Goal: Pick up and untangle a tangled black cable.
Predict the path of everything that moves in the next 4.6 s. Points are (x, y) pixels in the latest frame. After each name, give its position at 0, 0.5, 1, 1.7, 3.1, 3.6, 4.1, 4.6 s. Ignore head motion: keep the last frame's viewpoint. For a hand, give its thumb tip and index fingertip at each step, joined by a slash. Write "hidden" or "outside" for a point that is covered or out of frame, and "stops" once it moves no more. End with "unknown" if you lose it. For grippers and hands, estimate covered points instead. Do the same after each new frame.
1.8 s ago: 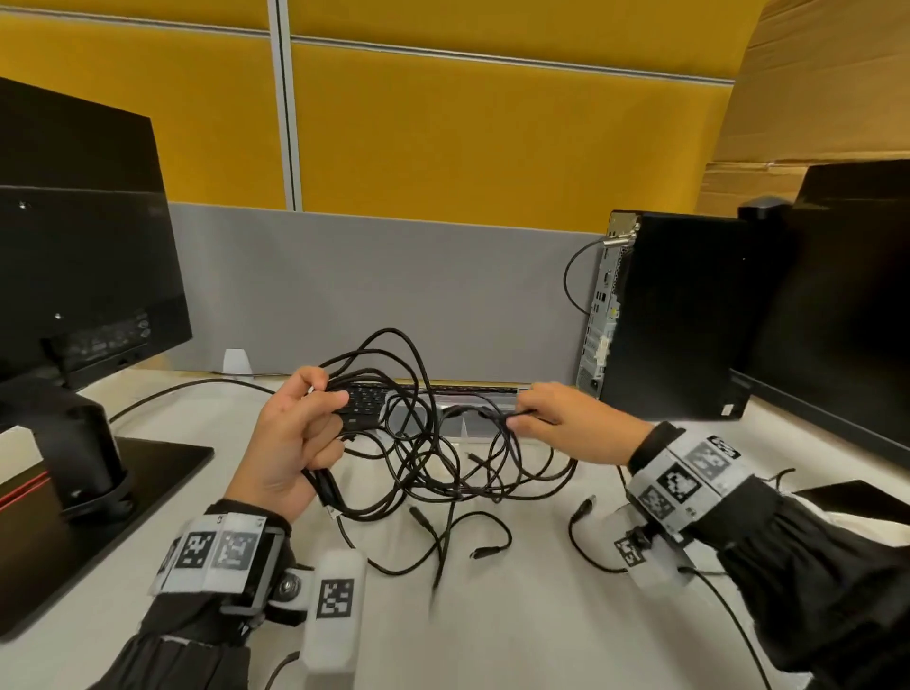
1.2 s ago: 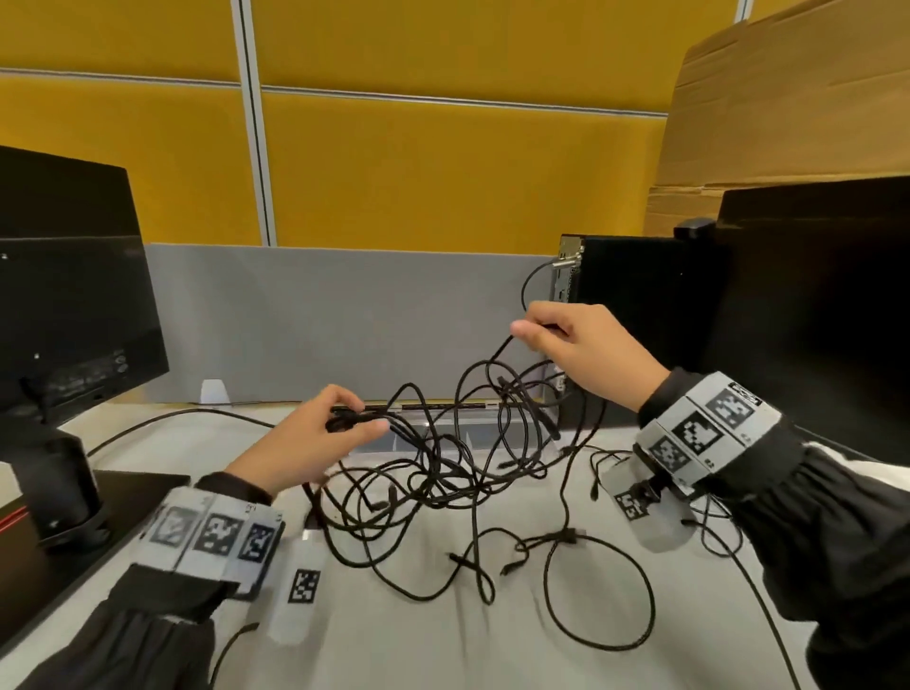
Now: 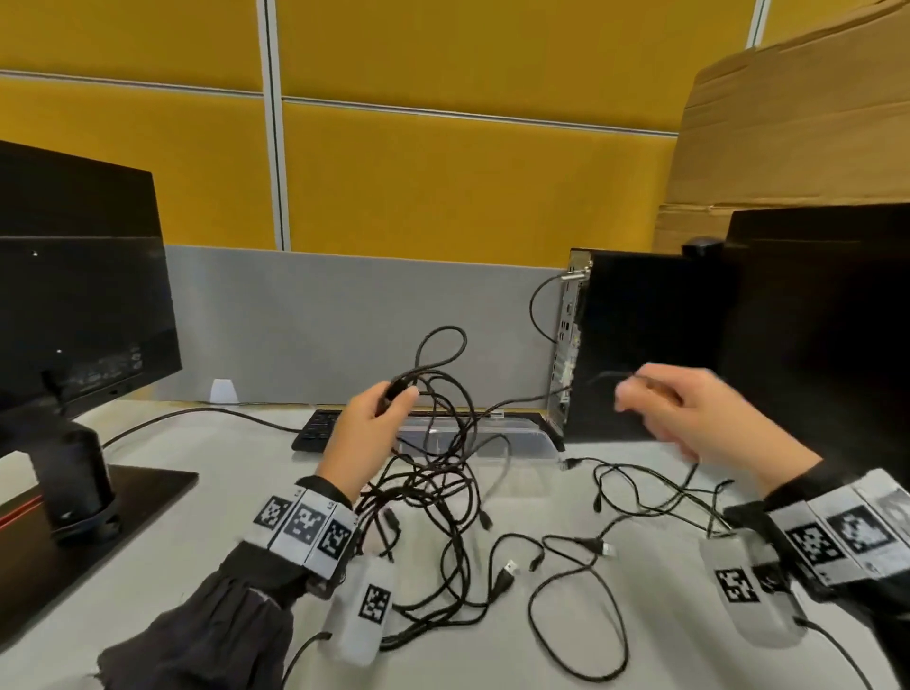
tangled black cable bundle: (434, 491) (440, 497) (439, 501) (450, 498) (487, 512) (462, 541) (482, 542) (445, 524)
left hand: (414, 383)/(421, 398) (424, 386)/(429, 409) (428, 381)/(435, 395) (406, 359)/(411, 375) (465, 397)/(447, 346) (495, 489)/(486, 471) (487, 505)/(481, 470) (456, 474)/(448, 444)
right hand: (617, 387)/(617, 406) (537, 346)/(495, 363) (473, 378)/(463, 364) (498, 390)/(486, 419) (517, 417)/(513, 428) (607, 343)/(582, 382) (731, 299)/(687, 327) (653, 472)/(558, 447)

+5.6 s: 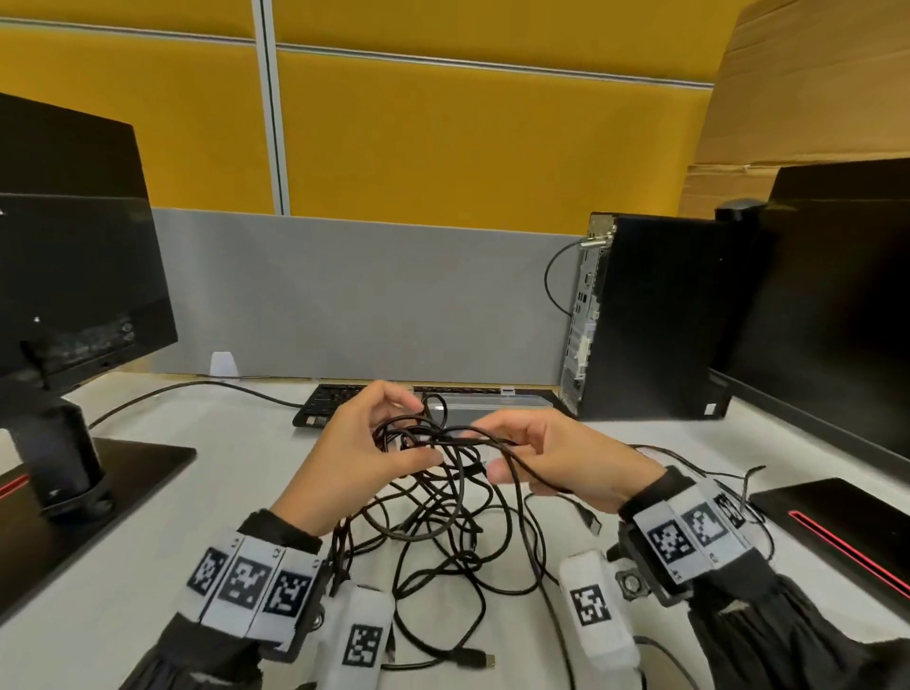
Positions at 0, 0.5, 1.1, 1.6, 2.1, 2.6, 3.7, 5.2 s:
tangled black cable bundle: (448, 505) (447, 512) (445, 520) (416, 507) (405, 506) (400, 497) (429, 508) (422, 488)
left hand: (442, 453)/(422, 408) (441, 466)/(428, 451) (435, 470)/(420, 451) (395, 424)/(347, 426) (377, 410)/(332, 427) (359, 401)/(322, 424) (369, 419)/(327, 426) (396, 416)/(360, 396)
right hand: (479, 475)/(456, 442) (497, 428)/(466, 445) (514, 445)/(518, 473) (570, 406)/(557, 402) (505, 401)/(505, 398) (463, 473)/(460, 452) (577, 395)/(598, 418) (415, 483)/(416, 491)

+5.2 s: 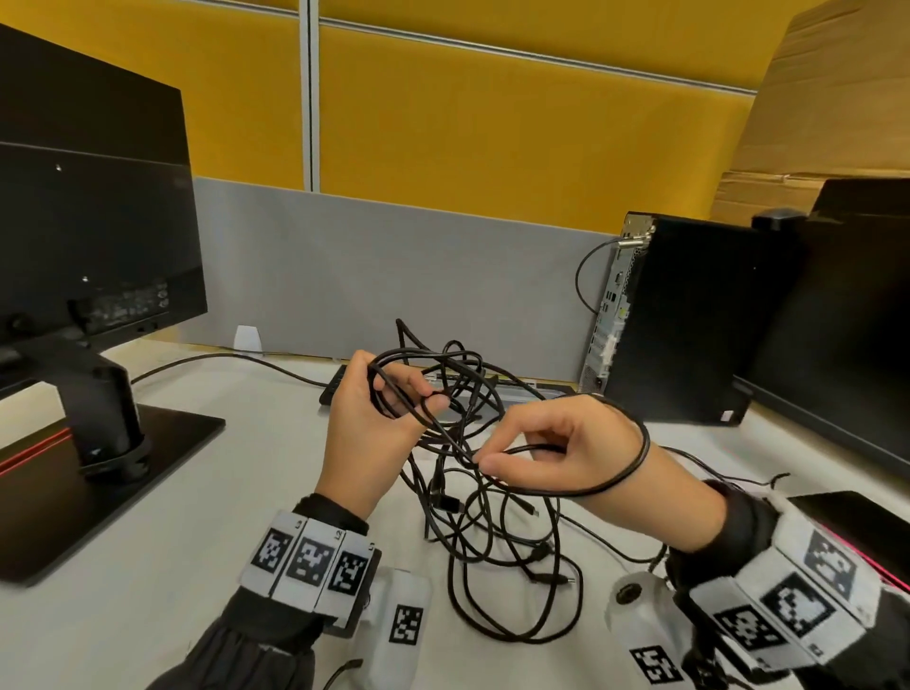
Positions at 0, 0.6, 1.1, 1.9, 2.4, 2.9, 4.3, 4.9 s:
tangled black cable bundle: (476, 469) (483, 467) (497, 483) (497, 480) (499, 479) (509, 497) (518, 494) (527, 491)
left hand: (446, 398)/(413, 376) (440, 392)/(423, 380) (476, 434)/(436, 396) (456, 407)/(428, 403) (452, 423)/(439, 394) (520, 420)/(517, 404) (482, 363)/(487, 395) (481, 329)/(483, 365)
right hand: (475, 463)/(480, 471) (528, 447)/(539, 444) (514, 419)/(517, 426) (563, 390)/(555, 394) (589, 384)/(577, 392) (584, 387)/(576, 390) (552, 423)/(553, 425) (571, 408)/(572, 412)

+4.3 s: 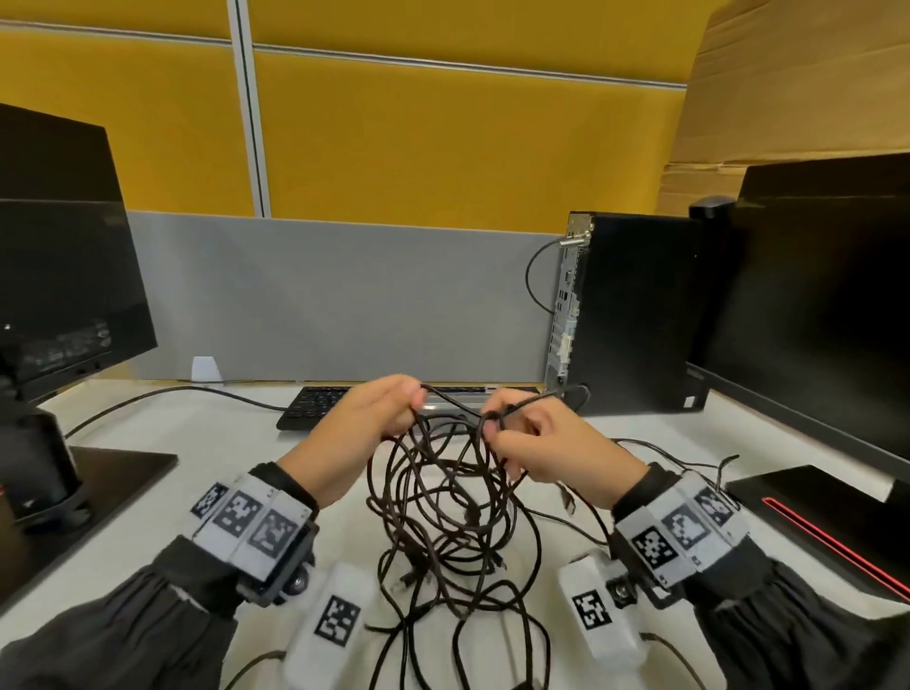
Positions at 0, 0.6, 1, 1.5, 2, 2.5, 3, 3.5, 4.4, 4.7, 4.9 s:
tangled black cable bundle: (452, 505) (460, 502) (452, 508) (453, 511) (474, 516) (474, 536) (405, 539) (431, 562) (400, 548) (405, 553) (393, 531)
thin black cable: hidden hidden hidden hidden hidden hidden (554, 413) (516, 387) (544, 489) (614, 465) (614, 465)
left hand: (412, 376)/(417, 409) (406, 343)/(409, 379) (474, 392)/(460, 403) (216, 240)/(234, 284) (258, 390)/(242, 417) (517, 413)/(524, 416) (411, 373)/(396, 413) (441, 509)/(441, 477) (357, 457)/(346, 452) (358, 453)/(344, 458) (359, 430)/(350, 442)
right hand: (484, 430)/(482, 432) (498, 413)/(502, 417) (466, 409)/(471, 416) (510, 441)/(521, 443) (508, 433)/(530, 415) (504, 334)/(504, 342) (653, 261)/(665, 238) (536, 304)/(562, 338) (564, 517)/(535, 496) (474, 417)/(460, 392) (394, 492)/(400, 430)

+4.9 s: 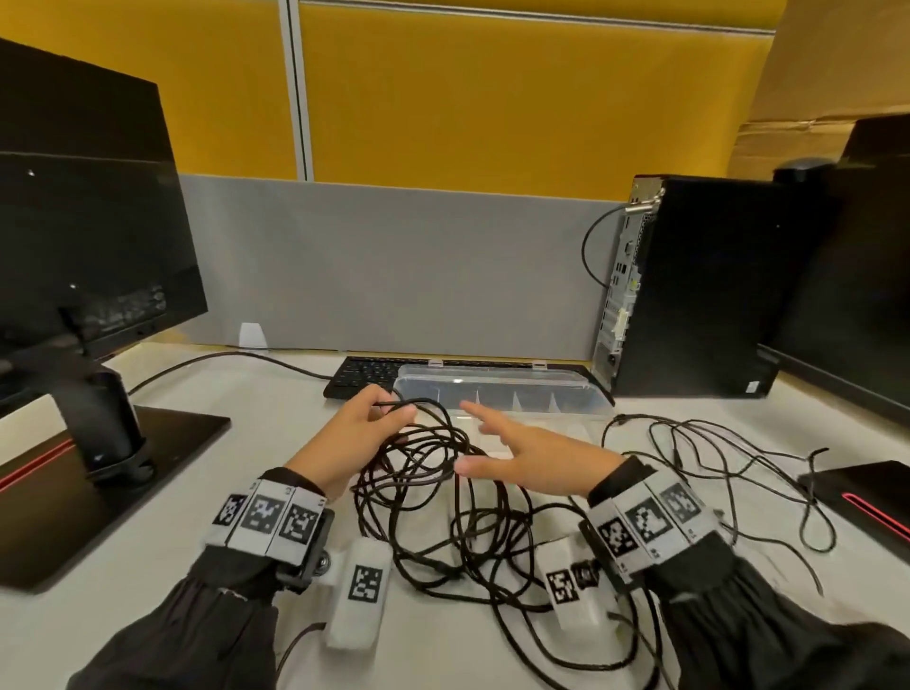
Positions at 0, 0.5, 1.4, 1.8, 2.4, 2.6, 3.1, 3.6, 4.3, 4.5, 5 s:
tangled black cable bundle: (448, 505) (470, 475) (498, 464) (495, 456) (499, 455) (494, 460) (483, 491) (470, 487) (493, 467) (487, 467) (471, 472)
left hand: (413, 402)/(404, 413) (397, 367)/(410, 371) (379, 366)/(371, 392) (405, 397)/(405, 381) (431, 394)/(441, 386) (429, 392)/(439, 385) (439, 395)/(453, 386) (422, 378)/(434, 377) (457, 451)/(456, 385) (446, 444)/(452, 382) (414, 409)/(414, 387)
right hand: (452, 466)/(454, 403) (492, 433)/(484, 440) (529, 382)/(511, 394) (519, 388)/(508, 406) (537, 385)/(528, 378) (556, 366)/(547, 350) (443, 402)/(445, 393) (448, 392)/(459, 394) (505, 316)/(472, 337) (547, 286)/(522, 298) (704, 251)/(710, 327)

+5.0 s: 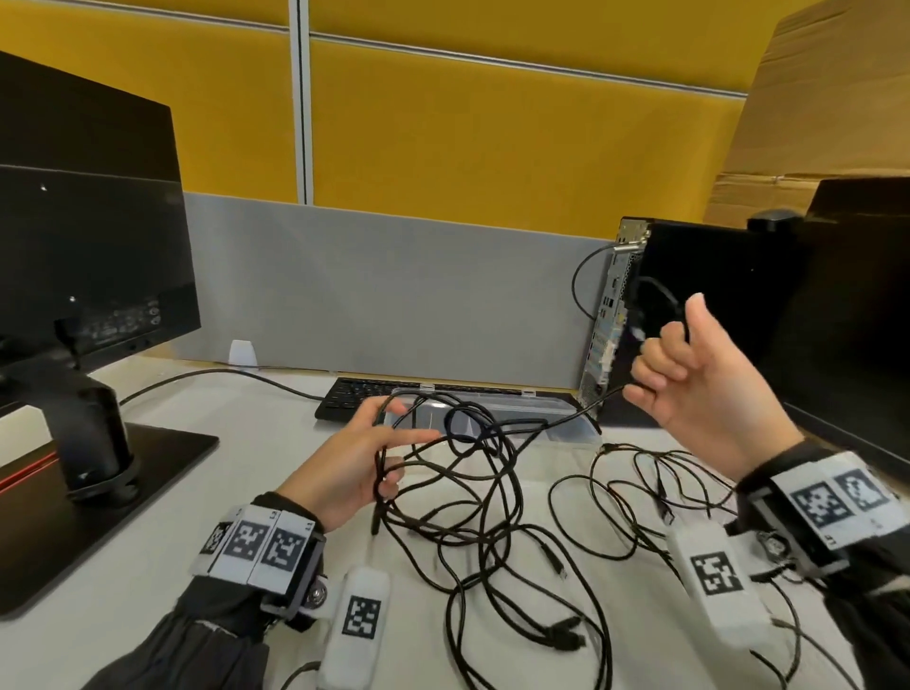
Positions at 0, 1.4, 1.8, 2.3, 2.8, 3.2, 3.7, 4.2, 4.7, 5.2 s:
tangled black cable bundle: (469, 498) (468, 534) (467, 515) (466, 509) (461, 514) (481, 512) (463, 509) (455, 517) (444, 493) (448, 482)
left hand: (412, 434)/(413, 411) (443, 425)/(452, 427) (451, 441)/(454, 436) (424, 410)/(439, 431) (438, 423)/(443, 439) (435, 416)/(423, 460) (428, 404)/(420, 428) (437, 425)/(406, 446) (383, 380)/(395, 404) (423, 404)/(420, 410)
right hand: (691, 295)/(697, 365) (423, 436)/(429, 426) (444, 390)/(442, 392) (503, 389)/(519, 348) (456, 347)/(474, 375) (695, 237)/(658, 271) (524, 454)/(529, 436) (706, 279)/(676, 314) (568, 405)/(566, 387) (505, 316)/(502, 348)

